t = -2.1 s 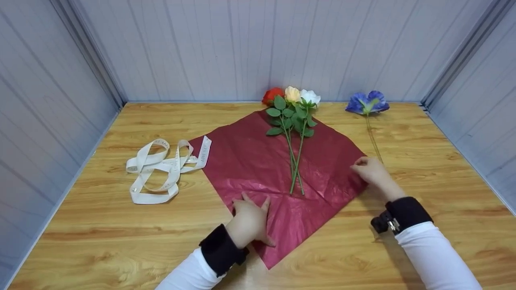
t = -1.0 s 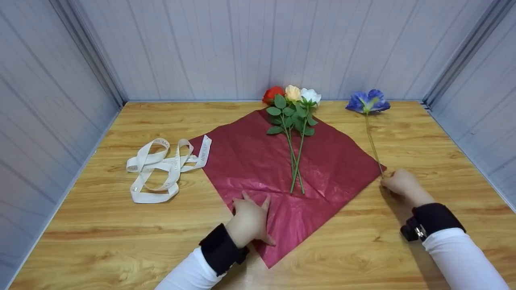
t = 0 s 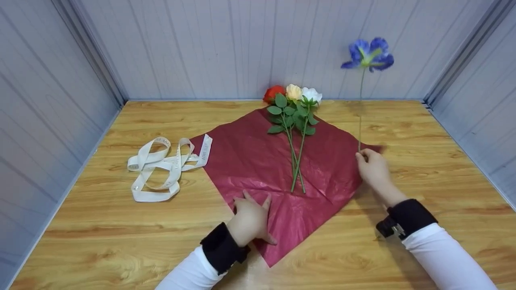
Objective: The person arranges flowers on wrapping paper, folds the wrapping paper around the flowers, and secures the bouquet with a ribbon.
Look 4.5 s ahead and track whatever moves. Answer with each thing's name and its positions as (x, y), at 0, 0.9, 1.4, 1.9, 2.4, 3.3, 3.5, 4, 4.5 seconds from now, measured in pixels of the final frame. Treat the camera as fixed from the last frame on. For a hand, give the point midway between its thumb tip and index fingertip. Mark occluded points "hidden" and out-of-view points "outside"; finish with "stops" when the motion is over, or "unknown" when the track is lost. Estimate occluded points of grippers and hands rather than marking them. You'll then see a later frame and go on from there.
blue artificial flower: (367, 59) (304, 83) (293, 95) stops
right hand: (354, 154) (300, 171) (298, 183) (297, 180) (299, 180) (316, 208) (312, 210) (312, 205) (311, 202)

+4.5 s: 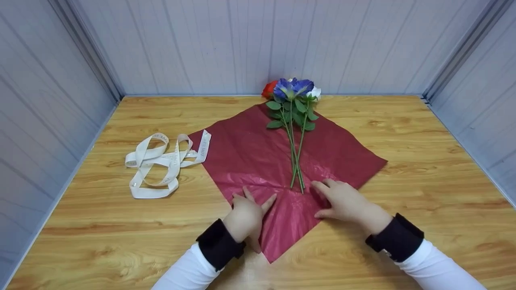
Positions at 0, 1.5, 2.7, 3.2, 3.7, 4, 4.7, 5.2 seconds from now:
dark red wrapping paper: (279, 170) (280, 170) (287, 161) (291, 163) stops
left hand: (267, 220) (268, 220) (239, 190) (241, 190) (242, 192) (240, 191) (263, 196) (278, 219)
right hand: (311, 198) (301, 190) (329, 195) (333, 199) (340, 197) (339, 194) (303, 198) unknown

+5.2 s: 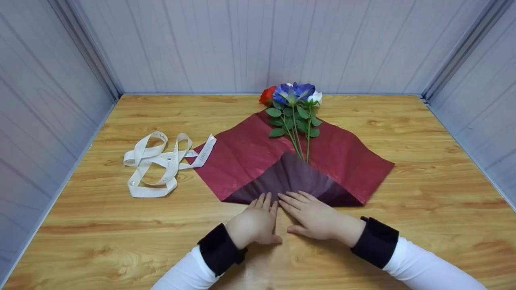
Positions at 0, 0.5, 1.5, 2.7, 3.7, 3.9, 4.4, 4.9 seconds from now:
left hand: (276, 220) (266, 224) (263, 224) (250, 224) (247, 186) (245, 187) (243, 185) (238, 170)

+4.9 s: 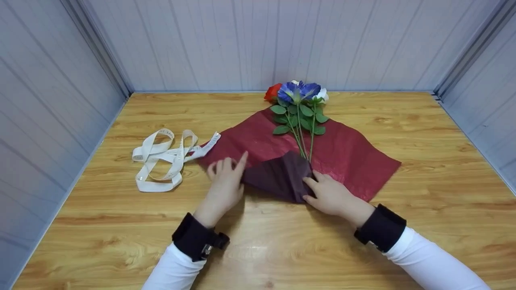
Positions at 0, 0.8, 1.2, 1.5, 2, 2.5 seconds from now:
left hand: (241, 166) (268, 180) (258, 178) (251, 176) (229, 176) (274, 174)

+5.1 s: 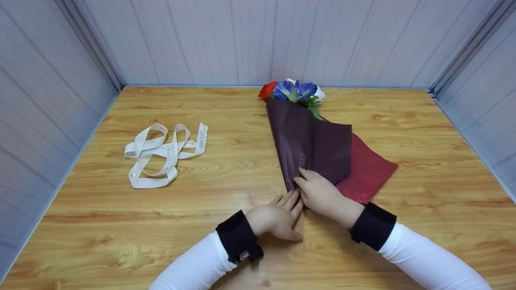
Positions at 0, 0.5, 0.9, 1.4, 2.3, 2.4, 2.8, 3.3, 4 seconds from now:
blue artificial flower: (294, 92) (284, 99) (286, 101) (283, 102) (276, 107) stops
dark red wrapping paper: (319, 152) (313, 161) (315, 163) (316, 165) (313, 168) (311, 169) stops
bunch of red, peach and white roses: (293, 100) (283, 107) (284, 109) (282, 110) (275, 114) stops
left hand: (301, 217) (297, 226) (301, 198) (302, 188) (299, 204) (297, 209) (298, 181) (282, 152) (257, 130)
right hand: (296, 182) (292, 192) (287, 205) (283, 221) (292, 196) (289, 201) (289, 207) stops

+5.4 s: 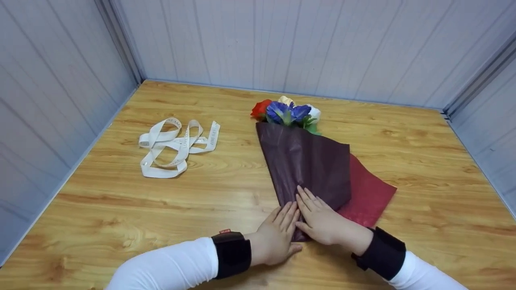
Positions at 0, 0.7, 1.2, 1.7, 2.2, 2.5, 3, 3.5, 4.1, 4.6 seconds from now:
left hand: (299, 228) (300, 243) (302, 243) (309, 243) stops
right hand: (294, 208) (298, 213) (308, 205) (355, 179) unknown

